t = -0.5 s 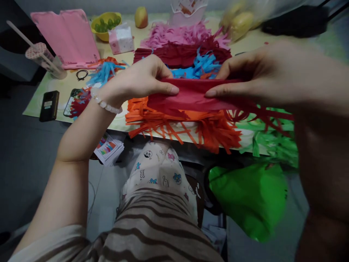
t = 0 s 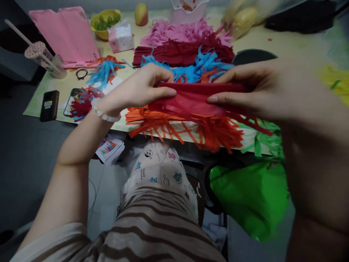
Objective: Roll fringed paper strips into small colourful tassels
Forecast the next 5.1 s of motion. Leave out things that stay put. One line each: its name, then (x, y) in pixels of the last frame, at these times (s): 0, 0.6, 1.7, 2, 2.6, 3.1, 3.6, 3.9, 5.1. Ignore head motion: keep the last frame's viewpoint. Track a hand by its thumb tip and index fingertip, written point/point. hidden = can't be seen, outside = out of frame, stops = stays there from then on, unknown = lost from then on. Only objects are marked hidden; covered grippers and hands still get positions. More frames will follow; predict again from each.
dark red fringed paper strip: (192, 99) (196, 103) (187, 107) (191, 103) (190, 97) (188, 102) (188, 101) (188, 105) (180, 110)
left hand: (179, 99)/(163, 99) (170, 97)/(173, 105) (182, 109)/(175, 105) (186, 102)/(175, 104) (181, 93)/(174, 103) (181, 103)/(176, 102) (178, 98)/(182, 100) (173, 108)/(177, 112) (176, 111)/(180, 109)

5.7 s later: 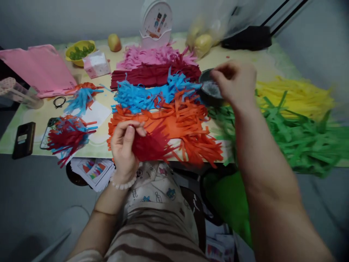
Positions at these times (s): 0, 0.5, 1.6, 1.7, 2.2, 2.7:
dark red fringed paper strip: (148, 144) (158, 151) (151, 158) stops
small clear elastic band: hidden (207, 87) (155, 139) (155, 139) (156, 139) (158, 137)
left hand: (136, 127)/(142, 127) (161, 130)/(158, 131) (156, 139)/(156, 140) (157, 140)/(153, 141) stops
right hand: (206, 84)/(205, 85) (214, 72)/(212, 82) (152, 138)/(157, 136) (152, 138)/(158, 136) (154, 139)/(158, 137) (155, 135)/(160, 136)

